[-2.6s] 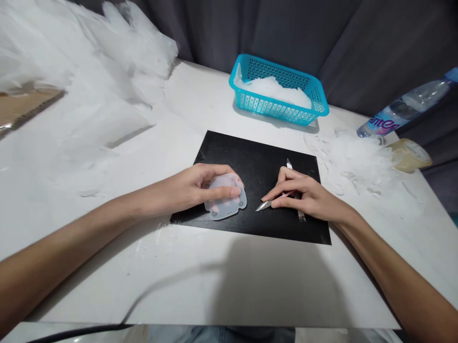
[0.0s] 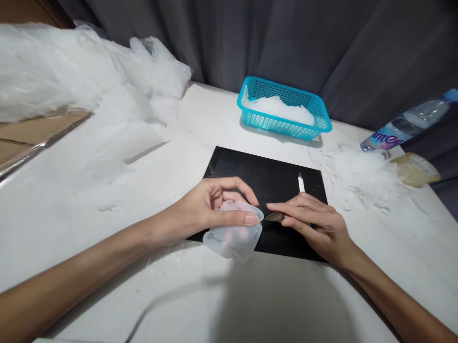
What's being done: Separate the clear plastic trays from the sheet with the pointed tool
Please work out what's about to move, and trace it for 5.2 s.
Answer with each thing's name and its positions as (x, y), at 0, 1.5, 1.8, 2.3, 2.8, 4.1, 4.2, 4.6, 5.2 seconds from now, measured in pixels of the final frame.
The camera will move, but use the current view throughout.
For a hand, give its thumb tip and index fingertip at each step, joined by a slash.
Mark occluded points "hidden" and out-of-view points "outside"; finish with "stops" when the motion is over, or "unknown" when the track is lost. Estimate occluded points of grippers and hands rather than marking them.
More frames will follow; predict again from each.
pink thread snips: (281, 217) (273, 219) (272, 219) (272, 219) (277, 218) (285, 213) (285, 212) (283, 213) (287, 191)
left hand: (258, 220)/(254, 207) (258, 222)/(258, 215) (259, 222)/(259, 214) (258, 222)/(259, 214) (258, 223)/(260, 215) (259, 224)/(259, 216) (259, 224)/(259, 216) (256, 221)/(259, 214) (256, 220)/(258, 206)
right hand: (284, 218)/(266, 206) (284, 221)/(267, 204) (284, 221)/(267, 204) (283, 222)/(267, 205) (282, 223)/(270, 208) (289, 217)/(281, 209) (290, 216)/(281, 208) (287, 215)/(277, 207) (284, 197)/(281, 190)

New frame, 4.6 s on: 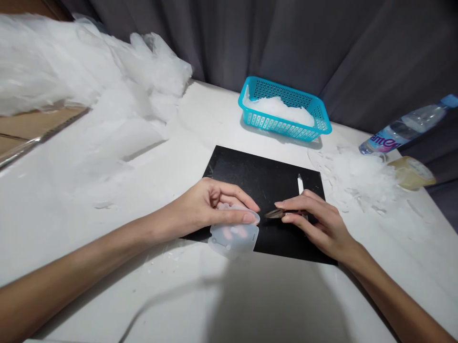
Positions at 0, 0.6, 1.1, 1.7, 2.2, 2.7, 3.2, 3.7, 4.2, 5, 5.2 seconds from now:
clear plastic tray: (234, 231) (236, 231) (239, 228) (245, 218) (257, 208) (253, 206) (258, 216) (265, 215) (264, 211) (268, 211) (265, 199)
pink thread snips: (283, 213) (287, 192) (289, 194) (286, 191) stops
left hand: (256, 222)/(258, 214) (256, 220)/(258, 206) (255, 229)/(255, 193) (255, 217)/(242, 207) (253, 208)/(252, 200) (251, 205)/(247, 206) (250, 219)/(262, 217) (245, 227)/(277, 217) (251, 226)/(268, 207) (245, 215)/(262, 207) (232, 191)/(236, 178)
right hand: (286, 216)/(277, 208) (284, 198)/(281, 190) (280, 205)/(277, 191) (267, 211)/(268, 218) (275, 205)/(277, 220) (270, 206)/(269, 218) (276, 210)/(267, 197) (274, 215)/(266, 222) (276, 215)/(284, 221) (281, 209)/(279, 207) (279, 201)/(275, 200)

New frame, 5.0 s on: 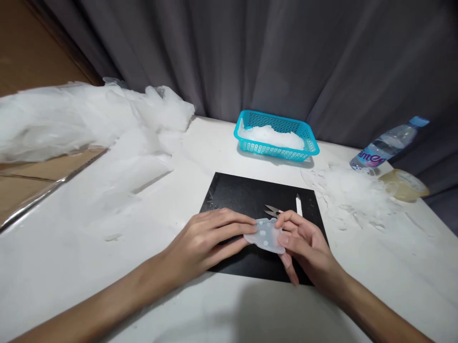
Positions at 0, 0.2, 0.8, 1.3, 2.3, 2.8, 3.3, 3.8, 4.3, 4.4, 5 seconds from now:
clear plastic tray: (267, 235) (264, 223) hidden hidden hidden hidden hidden hidden hidden hidden hidden
pink thread snips: (278, 213) (278, 213) (278, 213) (277, 192) (309, 161) stops
sheet of clear plastic trays: hidden hidden (128, 155) (162, 192) (241, 216) (236, 185) (229, 213) (228, 217) (232, 222) (232, 226) (246, 229)
left hand: (245, 240)/(261, 231) (233, 216)/(237, 203) (140, 167)/(140, 168) (172, 159)/(177, 170) (204, 195)/(195, 198) (184, 172)/(173, 175) (212, 198)/(213, 187) (207, 191)/(185, 202) (214, 207)/(200, 208) (213, 214)/(201, 211) (230, 241)/(224, 257)
right hand: (279, 233)/(278, 230) (276, 224)/(274, 223) (282, 173)/(280, 166) (277, 193)/(276, 197) (274, 181)/(271, 182) (282, 169)/(278, 173) (281, 181)/(270, 183) (278, 187)/(272, 184) (283, 189)/(276, 183) (284, 187)/(277, 182) (283, 183)/(281, 175)

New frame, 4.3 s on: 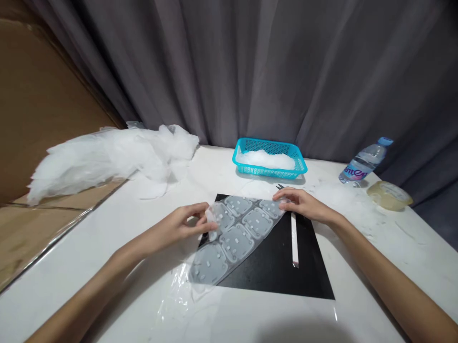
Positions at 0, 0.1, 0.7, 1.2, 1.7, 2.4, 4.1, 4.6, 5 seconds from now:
sheet of clear plastic trays: (235, 238) (236, 242) (247, 244) (258, 250) (260, 252) (259, 251) (258, 262) stops
left hand: (219, 225)/(208, 227) (219, 231)/(209, 229) (233, 253)/(228, 269) (260, 296)/(251, 297) (238, 336)/outside (247, 259)/(249, 216) unknown
right hand: (278, 206)/(273, 201) (279, 204)/(274, 200) (279, 200)/(277, 193) (277, 203)/(273, 198) (276, 213)/(276, 208) (296, 238)/(286, 211) (291, 238)/(269, 211) unknown

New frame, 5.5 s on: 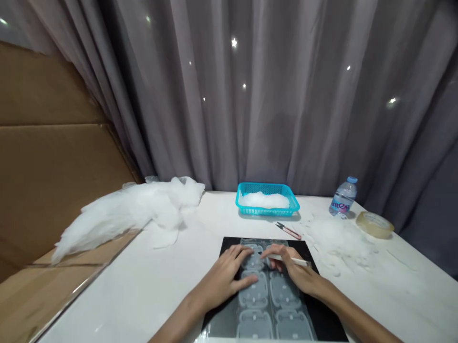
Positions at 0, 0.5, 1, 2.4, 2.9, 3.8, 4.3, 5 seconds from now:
white pointed craft knife: (286, 259) (286, 265) (285, 270) (286, 289) (290, 286) (297, 238) (290, 254) (294, 265)
left hand: (257, 279)/(257, 254) (262, 280)/(259, 251) (263, 281)/(261, 253) (263, 282)/(261, 253) (259, 262)/(252, 273) (267, 255)/(259, 239) (263, 252)/(257, 250) (264, 254)/(256, 261)
right hand: (280, 245)/(266, 264) (262, 268)/(263, 266) (263, 273)/(264, 274) (266, 276)/(261, 276) (267, 268)/(259, 260) (274, 244)/(267, 245) (266, 250)/(264, 253) (263, 258)/(265, 264)

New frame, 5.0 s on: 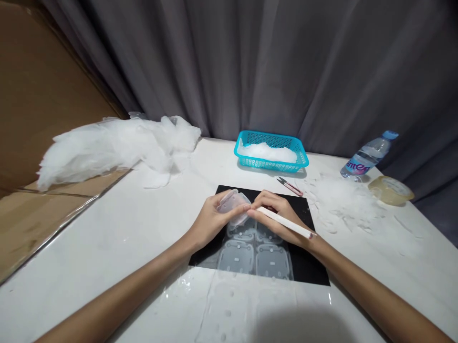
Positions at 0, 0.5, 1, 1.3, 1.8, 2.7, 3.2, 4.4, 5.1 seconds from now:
white pointed craft knife: (283, 222) (292, 192) (285, 215) (284, 218) (285, 221) (285, 220) (284, 218) (306, 215) (303, 229)
clear plastic tray: (235, 206) (222, 196) (233, 214) (235, 216) (240, 220) (247, 220) (246, 218) hidden hidden
left hand: (251, 207)/(242, 213) (229, 186)/(228, 193) (243, 200)/(245, 213) (242, 199)/(249, 215) (242, 198)/(255, 216) (222, 185)/(262, 205) (225, 186)/(259, 205) (267, 240)/(273, 217) (273, 227)/(272, 209)
right hand: (249, 211)/(251, 217) (271, 184)/(270, 189) (264, 194)/(260, 197) (265, 201)/(260, 200) (269, 199)/(269, 206) (268, 199)/(269, 208) (267, 198)/(267, 206) (282, 204)/(280, 200) (276, 222)/(277, 224)

